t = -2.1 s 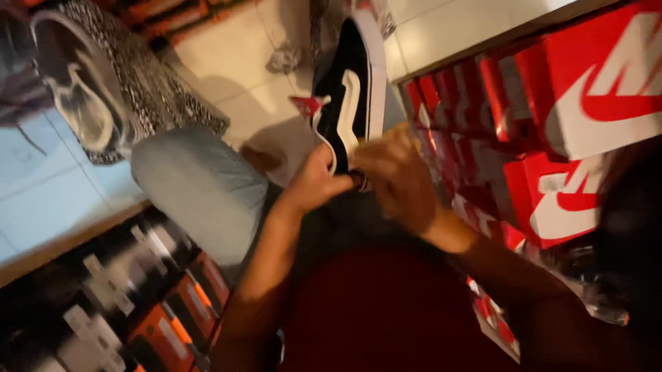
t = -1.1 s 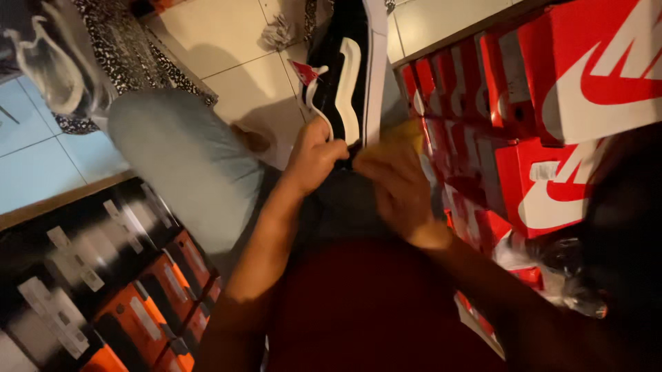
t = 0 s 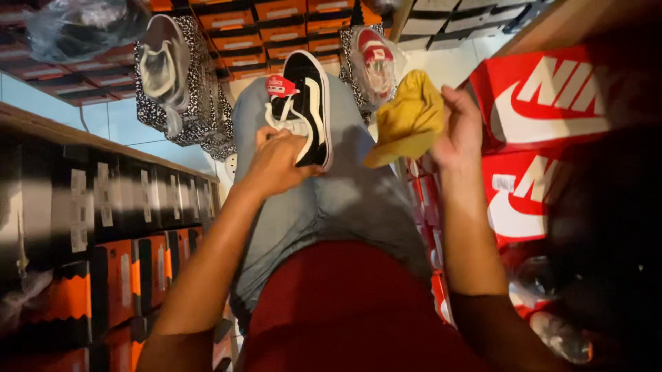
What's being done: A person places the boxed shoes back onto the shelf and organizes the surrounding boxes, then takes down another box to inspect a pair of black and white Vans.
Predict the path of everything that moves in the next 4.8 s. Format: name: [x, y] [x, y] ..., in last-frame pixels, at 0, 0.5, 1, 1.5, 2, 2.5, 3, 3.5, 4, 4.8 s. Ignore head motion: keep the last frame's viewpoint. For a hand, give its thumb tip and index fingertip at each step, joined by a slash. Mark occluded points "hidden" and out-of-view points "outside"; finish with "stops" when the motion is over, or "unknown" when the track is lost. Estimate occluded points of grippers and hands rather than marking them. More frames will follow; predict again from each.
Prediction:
black and white Vans sneaker with red tag: [305, 109] [332, 110] [334, 111] [362, 132] [354, 115] [358, 116] [368, 120] [377, 114] [352, 111] [347, 116]
yellow cleaning cloth: [410, 119] [367, 116] [416, 189] [400, 150] [367, 161] [389, 85] [413, 170] [397, 178] [395, 174] [400, 178]
left hand: [322, 177]/[303, 166] [349, 137]/[341, 147] [334, 89]/[339, 99] [379, 113]/[385, 119] [343, 76]/[349, 83] [364, 93]/[365, 85] [350, 86]/[361, 79] [357, 81]/[374, 76] [319, 86]/[336, 97] [341, 98]/[323, 79]
right hand: [440, 94]/[427, 88] [366, 110]/[354, 100] [440, 144]/[431, 124] [389, 77]/[376, 70] [379, 162]/[371, 139] [366, 100]/[402, 51] [416, 166]/[411, 150] [398, 200]/[384, 189] [405, 196]/[393, 203] [407, 196]/[380, 179]

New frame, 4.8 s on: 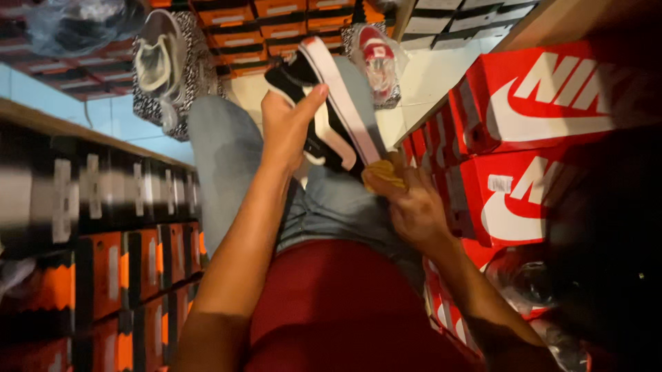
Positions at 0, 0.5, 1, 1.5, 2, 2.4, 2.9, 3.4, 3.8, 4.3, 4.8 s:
black and white Vans sneaker with red tag: [331, 112] [321, 116] [314, 117] [319, 133] [318, 141] [328, 138] [319, 135] [342, 138] [355, 120] [337, 131] [332, 130]
yellow cleaning cloth: [383, 176] [378, 175] [378, 171] [359, 106] [356, 119] [367, 111] [348, 138] [387, 110] [395, 80] [394, 107] [362, 83]
left hand: [324, 93]/[307, 74] [310, 93]/[295, 84] [305, 90]/[294, 90] [311, 144]/[311, 108] [321, 154]/[320, 105] [322, 160]/[326, 106] [316, 160]/[322, 105] [336, 173]/[345, 124] [354, 122]/[313, 63] [306, 98]/[291, 66] [298, 98]/[284, 68]
right hand: [391, 195]/[362, 176] [393, 195]/[362, 187] [387, 208]/[374, 191] [368, 135]/[354, 99] [359, 137]/[352, 108] [379, 135]/[372, 112] [339, 160]/[342, 142] [372, 158]/[404, 85] [408, 109]/[403, 69] [397, 119]/[396, 105] [360, 102]/[363, 89]

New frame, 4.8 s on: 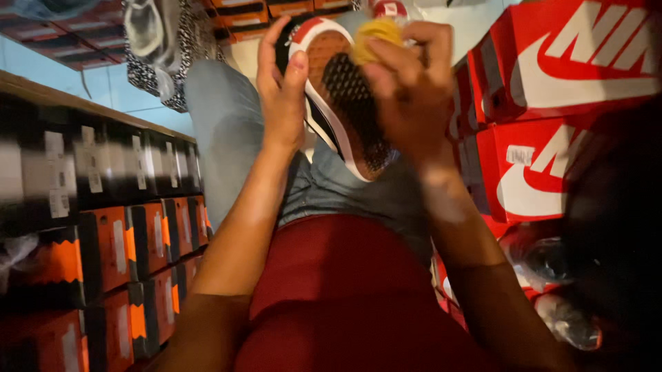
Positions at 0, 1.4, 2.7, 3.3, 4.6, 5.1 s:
black and white Vans sneaker with red tag: [339, 98] [319, 95] [336, 106] [341, 125] [300, 40] outside
yellow cleaning cloth: [374, 41] [342, 104] [350, 45] [324, 47] [421, 95] [371, 18]
left hand: [302, 61]/[287, 25] [300, 68]/[280, 39] [325, 61]/[297, 28] [328, 95]/[313, 30] [279, 39]/outside [311, 2]/outside
right hand: [372, 65]/[376, 48] [345, 134]/[325, 107] [347, 68]/[334, 56] [321, 82]/[312, 26] [422, 126]/[422, 108] [377, 15]/[383, 0]

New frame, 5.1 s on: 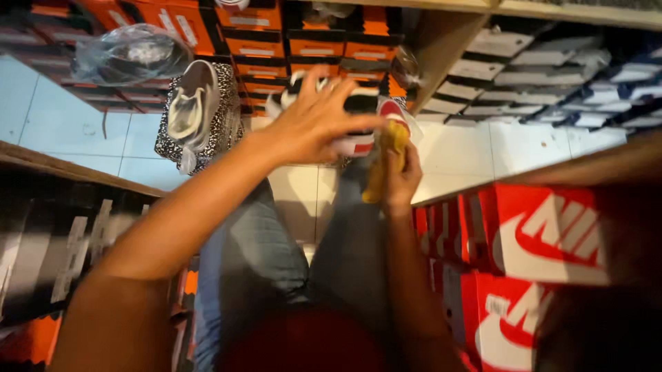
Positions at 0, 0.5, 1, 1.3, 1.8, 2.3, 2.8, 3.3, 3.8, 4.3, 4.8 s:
black and white Vans sneaker with red tag: [336, 109] outside outside outside outside outside outside hidden hidden hidden hidden
black and white Vans sneaker with white laces: hidden outside outside outside outside outside outside [338, 105] [386, 183] [373, 241] [351, 268]
yellow cleaning cloth: [387, 155] [350, 145] [355, 148] [354, 147] [352, 150] [350, 148] [348, 144] [392, 143] [446, 234] [431, 289] [420, 322]
left hand: [343, 148]/[391, 132] [328, 22]/[371, 21] [300, 22]/outside outside outside outside outside [307, 135]/[311, 132] [344, 193]/[347, 195] [360, 257]/[356, 245] [358, 275]/[352, 254]
right hand: [392, 156]/[398, 144] [353, 162]/[357, 143] [357, 166]/[360, 150] [356, 164]/[361, 149] [353, 166]/[355, 150] [352, 164]/[355, 150] [351, 161]/[354, 147] [427, 136]/[396, 126] [451, 215]/[468, 202] [436, 258]/[453, 248] [383, 323]/[412, 313]

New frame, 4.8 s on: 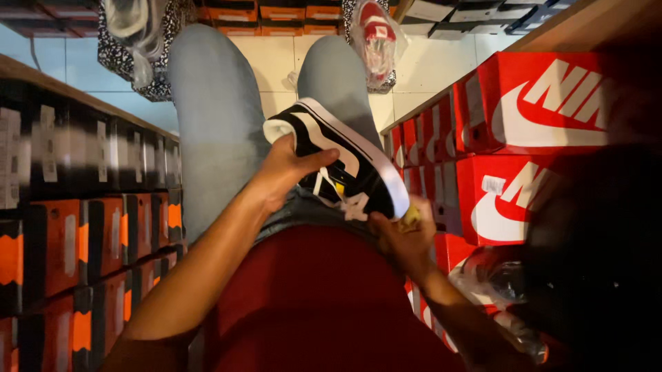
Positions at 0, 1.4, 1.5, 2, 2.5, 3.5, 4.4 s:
black and white Vans sneaker with white laces: [339, 162] [315, 155] [317, 152] [319, 158] [304, 111] [300, 142] [308, 144]
yellow cleaning cloth: [412, 215] [384, 183] [359, 184] [352, 190] [378, 108] [335, 113] [393, 159]
left hand: [348, 159]/[340, 144] [358, 204]/[321, 202] [359, 209]/[319, 208] [348, 221]/[318, 228] [330, 183]/[307, 181] [352, 185]/[331, 170] [316, 140]/[316, 139]
right hand: [375, 221]/[403, 208] [382, 200]/[374, 191] [373, 215]/[349, 183] [363, 225]/[335, 204] [388, 160]/[370, 128] [312, 147]/[309, 125] [406, 168]/[390, 157]

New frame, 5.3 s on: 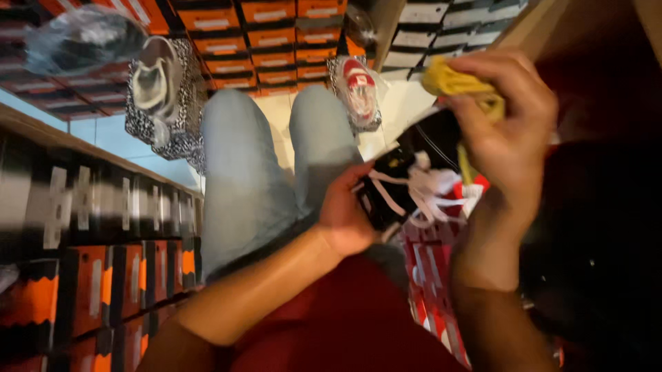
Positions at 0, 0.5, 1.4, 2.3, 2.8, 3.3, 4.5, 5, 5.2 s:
black and white Vans sneaker with white laces: [419, 174] [376, 173] [388, 172] [392, 166] [391, 172] [382, 176] [385, 183] [383, 180] [389, 175]
yellow cleaning cloth: [463, 91] [412, 97] [429, 107] [420, 104] [433, 112] [418, 115] [430, 124] [425, 122] [436, 117]
left hand: [374, 173]/[395, 167] [313, 212]/[320, 207] [349, 213]/[347, 218] [370, 209]/[376, 200] [363, 211]/[346, 190] [342, 200]/[334, 217] [353, 242]/[353, 222] [370, 212]/[367, 196] [382, 215]/[365, 172]
right hand: [450, 92]/[453, 74] [408, 103]/[402, 85] [425, 113]/[421, 94] [417, 110]/[409, 90] [434, 117]/[425, 100] [427, 123]/[410, 105] [439, 132]/[423, 113] [435, 132]/[417, 112] [440, 125]/[427, 107]

